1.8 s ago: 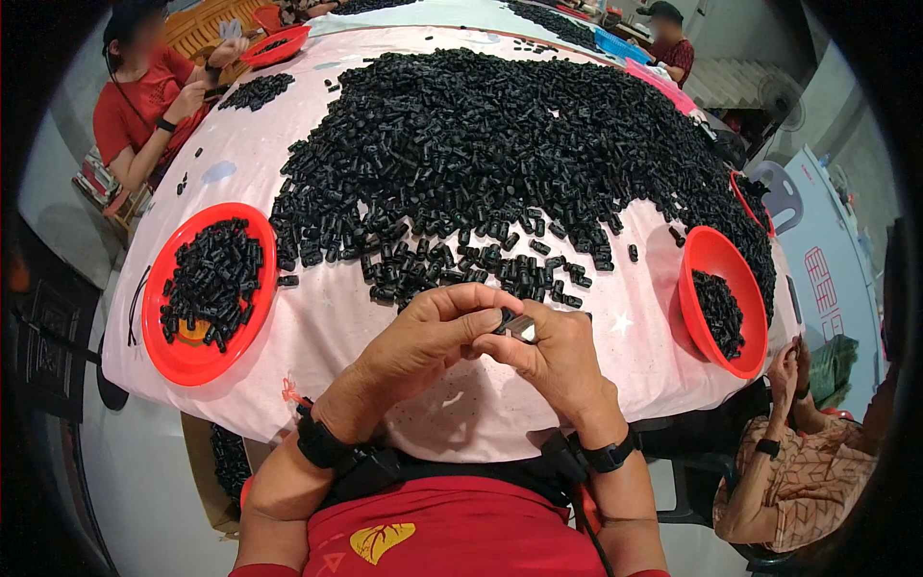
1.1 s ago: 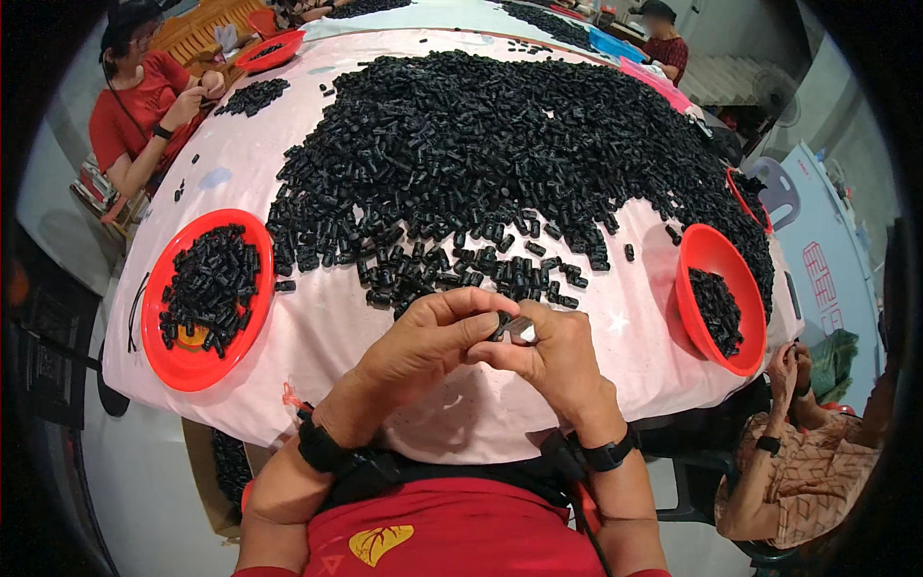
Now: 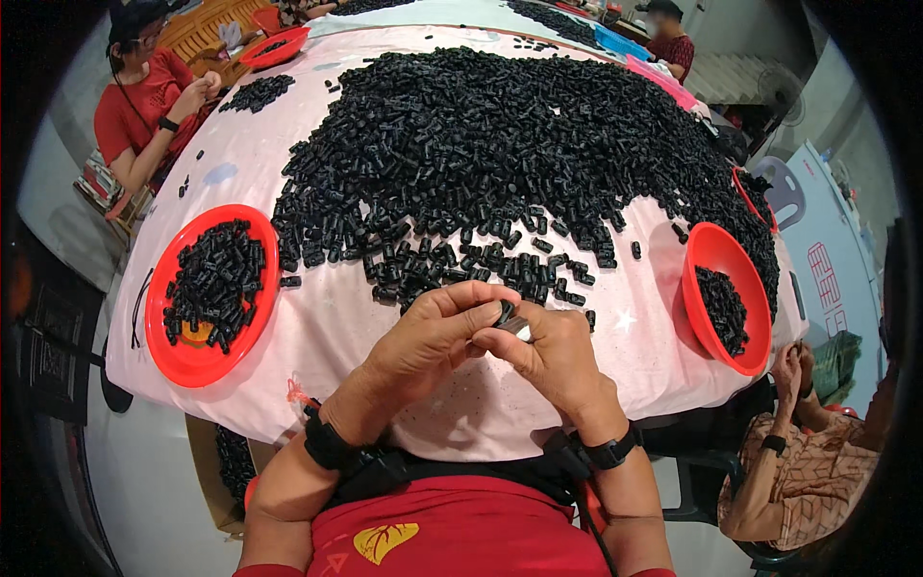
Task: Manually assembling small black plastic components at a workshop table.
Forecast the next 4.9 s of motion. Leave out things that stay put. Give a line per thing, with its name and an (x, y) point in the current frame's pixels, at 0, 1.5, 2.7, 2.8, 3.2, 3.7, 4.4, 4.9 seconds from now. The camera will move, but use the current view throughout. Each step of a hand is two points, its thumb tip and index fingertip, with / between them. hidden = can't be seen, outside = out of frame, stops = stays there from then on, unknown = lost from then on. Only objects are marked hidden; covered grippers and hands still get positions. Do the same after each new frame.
small metal blade tool: (518, 329) (537, 318) (530, 324) stops
left hand: (495, 308)/(512, 296) (499, 308)/(517, 304) (501, 307)/(515, 314) stops
right hand: (478, 346)/(504, 326) (489, 341)/(524, 328) stops

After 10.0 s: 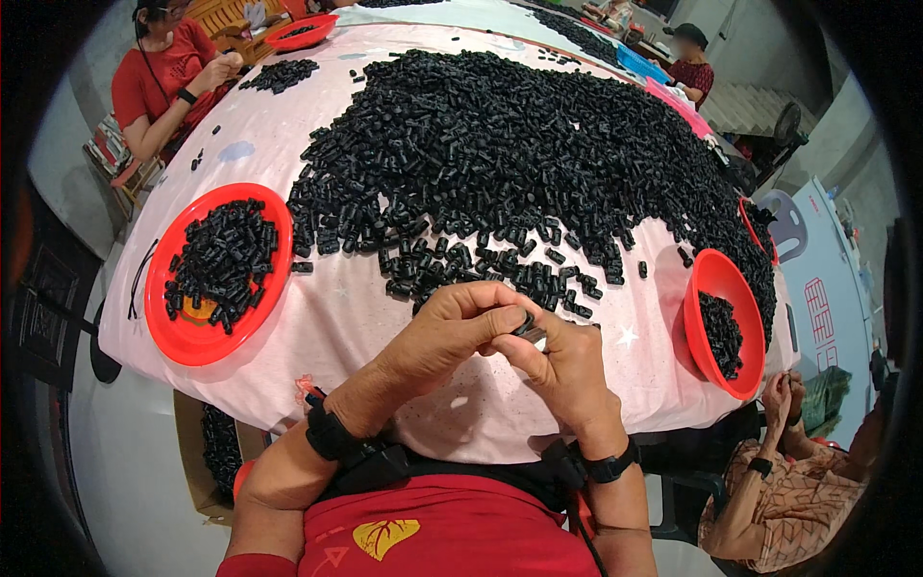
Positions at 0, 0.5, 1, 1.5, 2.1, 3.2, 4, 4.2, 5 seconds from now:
small metal blade tool: (534, 336) (570, 338) (556, 335) (549, 332) (544, 334) (537, 338) (531, 341) (563, 339) (582, 330)
small black plastic piece: (524, 323) (524, 315) (527, 319) (528, 324) (525, 325) (523, 330) (520, 326) (518, 322) (535, 307)
left hand: (520, 316)/(535, 313) (515, 299)/(526, 300) (517, 308)/(533, 306) (523, 317)/(542, 309) (520, 318)/(539, 311) (520, 320)/(535, 317) (518, 318)/(535, 315) (516, 313)/(533, 306) (525, 310)/(534, 292)
right hand: (490, 350)/(521, 330) (524, 329)/(537, 312) (508, 339)/(537, 330) (500, 349)/(531, 328) (498, 349)/(525, 326) (497, 350)/(521, 322) (490, 351)/(520, 334) (505, 345)/(531, 326) (543, 309)/(542, 297)

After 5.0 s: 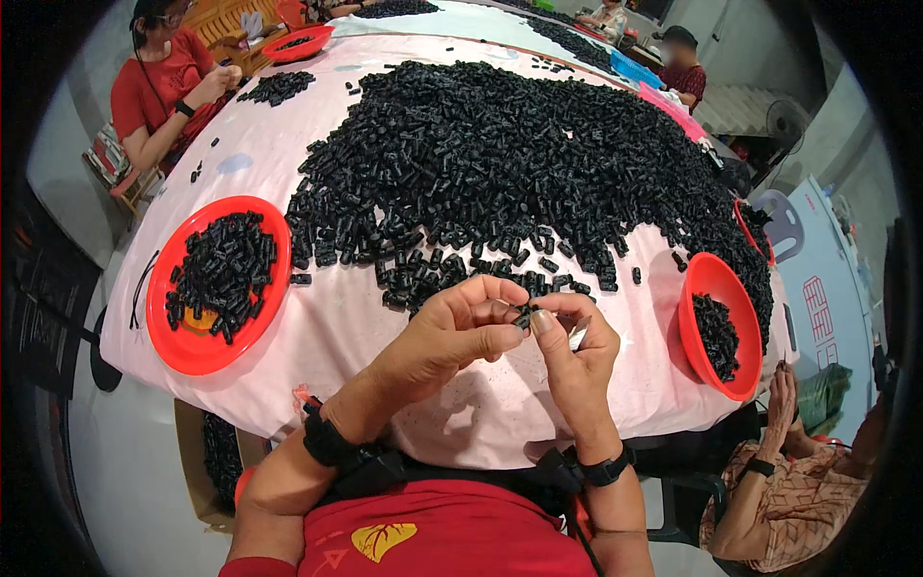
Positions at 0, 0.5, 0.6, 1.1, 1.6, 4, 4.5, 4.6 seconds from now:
small metal blade tool: (574, 336) (559, 349) (555, 346) (543, 340) (540, 338) (539, 336) (558, 345) (563, 344)
left hand: (517, 318)/(526, 300) (509, 310)/(527, 302) (509, 307)/(528, 303) (513, 323)/(534, 318) (512, 324)/(533, 315) (512, 322)/(530, 316) (508, 319)/(526, 302) (508, 321)/(526, 300)
right hand: (535, 317)/(534, 304) (515, 334)/(528, 325) (513, 336)/(530, 328) (496, 353)/(531, 335) (492, 352)/(525, 336) (491, 350)/(519, 331) (513, 335)/(530, 311) (512, 335)/(524, 315)

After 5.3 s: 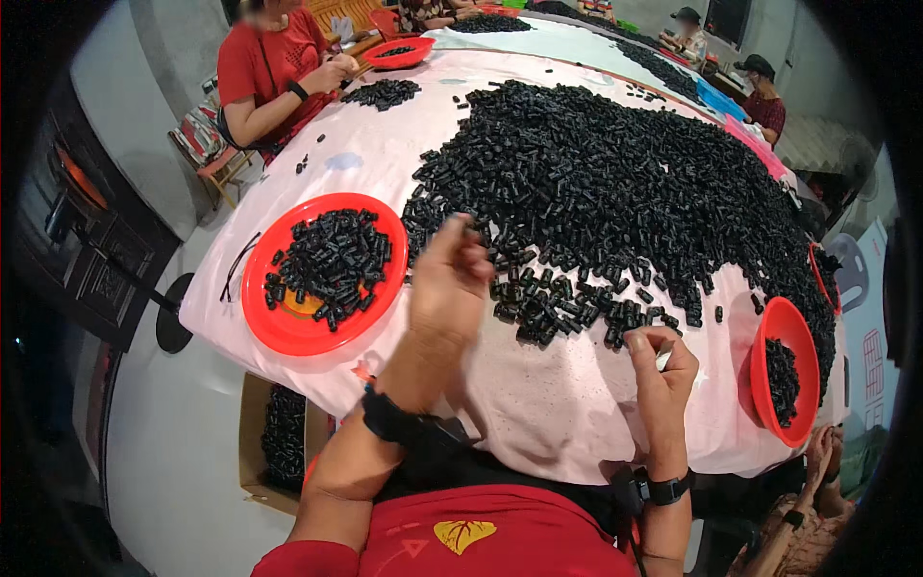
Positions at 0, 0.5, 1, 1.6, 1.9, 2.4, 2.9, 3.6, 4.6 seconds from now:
small metal blade tool: (663, 356) (653, 353) (643, 354) (651, 367) (657, 365) (653, 365) (655, 366) (631, 362) (627, 364)
small black plastic piece: hidden hidden (560, 298) (608, 343) (610, 350) stops
left hand: (452, 217)/(461, 221) (443, 205)/(456, 201) (558, 301)/(557, 289) (600, 335)/(612, 340) (604, 341)/(611, 351) (605, 342)/(614, 343) stops
right hand: (639, 335)/(633, 333) (625, 335)/(621, 337) (614, 343)/(612, 345) (609, 354)/(618, 331) (621, 351)/(624, 333) (621, 352)/(617, 329) (617, 352)/(619, 329) (586, 375)/(617, 367) (584, 377)/(617, 369)

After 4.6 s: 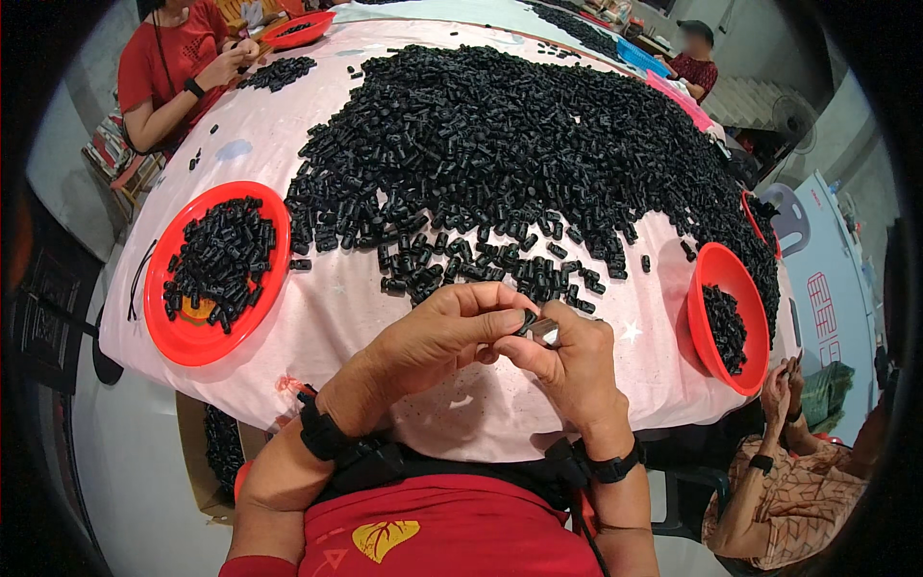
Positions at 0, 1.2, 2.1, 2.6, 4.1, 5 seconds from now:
small metal blade tool: (545, 330) hidden (576, 328) (552, 327) (542, 328) (541, 331)
small black plastic piece: (525, 323) (523, 318) (528, 303) (519, 309) (522, 318) (522, 321)
left hand: (515, 315)/(531, 312) (515, 310)/(527, 310) (512, 299)/(524, 290) (507, 301)/(525, 298) (517, 314)/(534, 310) (515, 318)/(534, 316)

